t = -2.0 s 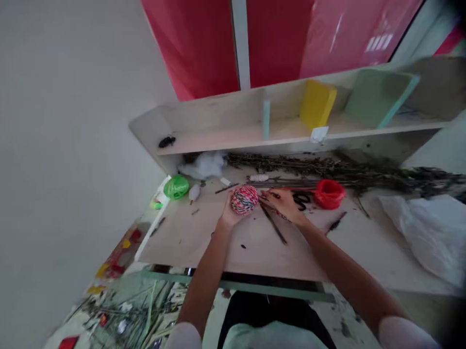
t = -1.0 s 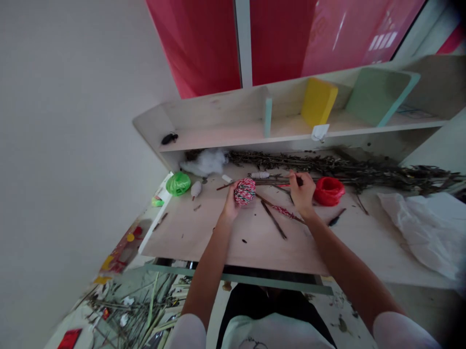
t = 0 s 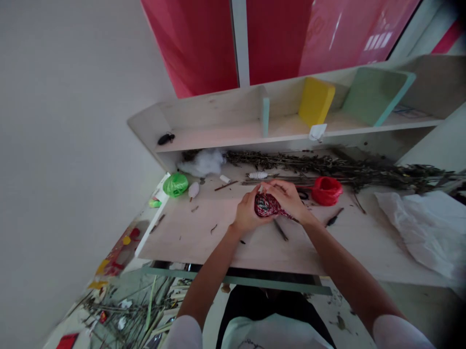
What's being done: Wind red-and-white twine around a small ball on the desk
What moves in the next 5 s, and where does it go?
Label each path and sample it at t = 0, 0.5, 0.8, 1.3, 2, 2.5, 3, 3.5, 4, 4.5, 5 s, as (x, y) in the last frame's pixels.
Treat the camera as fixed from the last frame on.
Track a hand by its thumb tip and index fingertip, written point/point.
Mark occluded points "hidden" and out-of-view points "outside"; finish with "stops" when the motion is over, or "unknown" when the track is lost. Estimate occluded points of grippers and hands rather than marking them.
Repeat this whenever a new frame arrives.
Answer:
red, white and dark twine ball: (267, 204) (251, 194) (252, 193) (250, 191) (243, 189) (243, 190) (241, 193) (236, 191) (226, 188) (235, 190) (243, 192)
left hand: (275, 218)/(262, 187) (261, 198)/(252, 185) (259, 195)/(250, 183) (251, 187)/(246, 183) (234, 183)/(237, 180) (232, 182)/(242, 179) (230, 185)/(244, 183) (225, 185)/(239, 179) (216, 184)/(228, 179) (226, 182)/(230, 180) (236, 185)/(237, 182)
right hand: (265, 186)/(265, 193) (263, 192)/(265, 198) (265, 189)/(266, 197) (267, 188)/(266, 194) (263, 188)/(263, 195) (258, 192)/(258, 199) (258, 192)/(251, 188) (256, 193)/(254, 201) (253, 198)/(260, 203) (251, 208)/(259, 212) (263, 191)/(267, 198)

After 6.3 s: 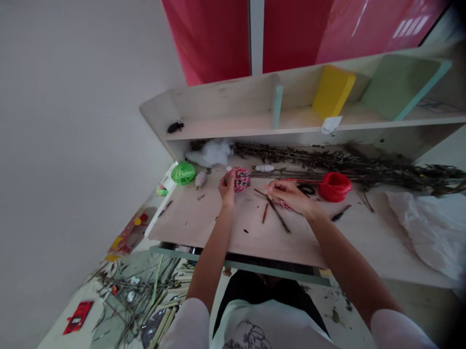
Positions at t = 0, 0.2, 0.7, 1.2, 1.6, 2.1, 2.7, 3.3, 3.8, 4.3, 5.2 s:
red, white and dark twine ball: (239, 179) (249, 183) (264, 191) (270, 198) (277, 208) (264, 216) (269, 228) (241, 186) (229, 181) (244, 184) (267, 209)
left hand: (233, 171)/(233, 171) (255, 179)/(246, 173) (276, 204)/(266, 181) (279, 208)/(274, 185) (286, 228)/(284, 194) (272, 234)/(269, 192) (271, 238)/(270, 194) (233, 179)/(239, 174) (225, 175)/(221, 175) (254, 192)/(240, 175) (275, 228)/(266, 197)
right hand: (268, 189)/(274, 196) (269, 186)/(275, 194) (275, 178)/(280, 190) (284, 173)/(287, 183) (283, 174)/(285, 180) (266, 183)/(270, 186) (267, 181)/(270, 185) (258, 190)/(260, 194) (254, 196)/(257, 199) (263, 188)/(266, 193) (270, 183)/(272, 187)

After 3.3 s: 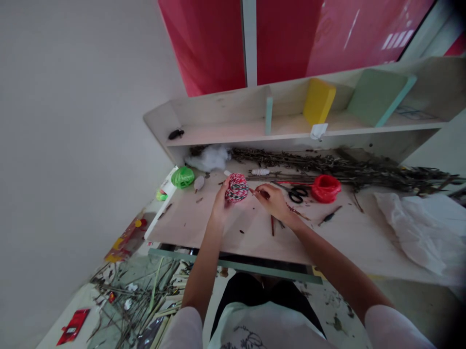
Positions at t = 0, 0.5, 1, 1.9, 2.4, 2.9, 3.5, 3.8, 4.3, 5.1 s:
red, white and dark twine ball: (237, 188) (226, 184) (240, 187) (261, 209) (250, 193) (238, 180) (236, 183) (241, 184) (248, 188) (255, 200)
left hand: (229, 182)/(235, 177) (222, 179)/(219, 179) (250, 195)/(237, 178) (268, 227)/(261, 198) (245, 187)/(245, 183) (231, 170)/(238, 172) (233, 175)/(232, 178) (249, 185)/(237, 177) (256, 195)/(247, 179) (262, 205)/(260, 192)
right hand: (253, 192)/(256, 196) (249, 198)/(252, 201) (257, 190)/(260, 194) (263, 185)/(266, 189) (258, 188)/(261, 193) (260, 184)/(264, 191) (251, 197)/(254, 201) (252, 194)/(257, 199) (256, 190)/(258, 196) (266, 184)/(271, 189)

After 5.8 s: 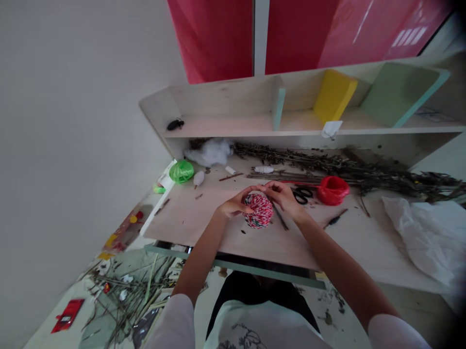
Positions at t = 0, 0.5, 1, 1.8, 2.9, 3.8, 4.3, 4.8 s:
red, white and dark twine ball: (258, 209) (256, 199) (239, 181) (235, 180) (254, 192) (255, 203) (243, 188) (239, 184)
left hand: (251, 214)/(262, 190) (246, 194)/(256, 189) (232, 172)/(240, 172) (223, 172)/(231, 170) (264, 202)/(255, 182) (254, 194)/(256, 185) (236, 175)/(246, 177) (232, 173)/(233, 175)
right hand: (262, 189)/(265, 191) (262, 188)/(262, 187) (262, 186)/(263, 191) (253, 201)/(255, 204) (267, 186)/(271, 189) (260, 187)/(262, 193) (260, 190)/(262, 194) (253, 198)/(255, 201)

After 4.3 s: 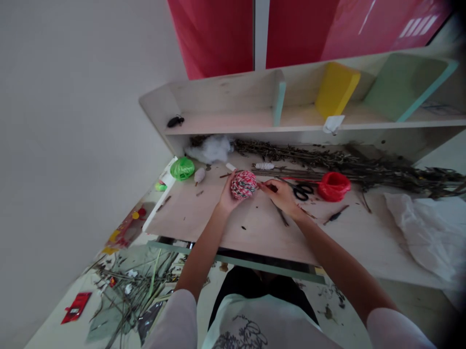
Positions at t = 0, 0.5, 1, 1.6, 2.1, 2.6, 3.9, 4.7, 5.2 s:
red, white and dark twine ball: (243, 184) (240, 181) (257, 192) (261, 207) (258, 200) (231, 179) (252, 185) (265, 202) (249, 186)
left hand: (236, 171)/(247, 174) (232, 170)/(234, 172) (263, 191)/(259, 183) (269, 207)/(268, 199) (259, 189)/(261, 188) (222, 170)/(229, 169) (256, 185)/(253, 178) (272, 206)/(270, 192) (241, 174)/(245, 172)
right hand: (260, 186)/(262, 191) (253, 194)/(255, 198) (266, 182)/(270, 188) (267, 182)/(272, 186) (262, 183)/(265, 189) (258, 186)/(261, 192) (251, 196)/(254, 202) (280, 172)/(277, 176) (268, 179)/(271, 186)

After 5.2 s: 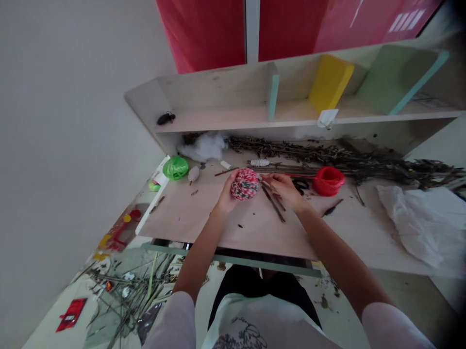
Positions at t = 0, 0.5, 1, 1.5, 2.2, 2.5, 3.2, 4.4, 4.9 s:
red, white and dark twine ball: (245, 183) (236, 179) (231, 178) (237, 180) (246, 185) (248, 188) (241, 185) (231, 178) (254, 187)
left hand: (235, 172)/(240, 169) (228, 168)/(236, 166) (221, 169)/(232, 168) (234, 169)/(232, 171) (248, 178)/(246, 174) (252, 181)/(247, 175) (243, 174)/(239, 173) (221, 169)/(224, 173) (263, 199)/(253, 179)
right hand: (263, 176)/(267, 183) (257, 183)/(259, 188) (253, 189)/(255, 193) (246, 196)/(250, 200) (264, 179)/(270, 184) (265, 176)/(272, 182) (274, 175)/(284, 182) (269, 193)/(277, 194) (270, 181)/(280, 187)

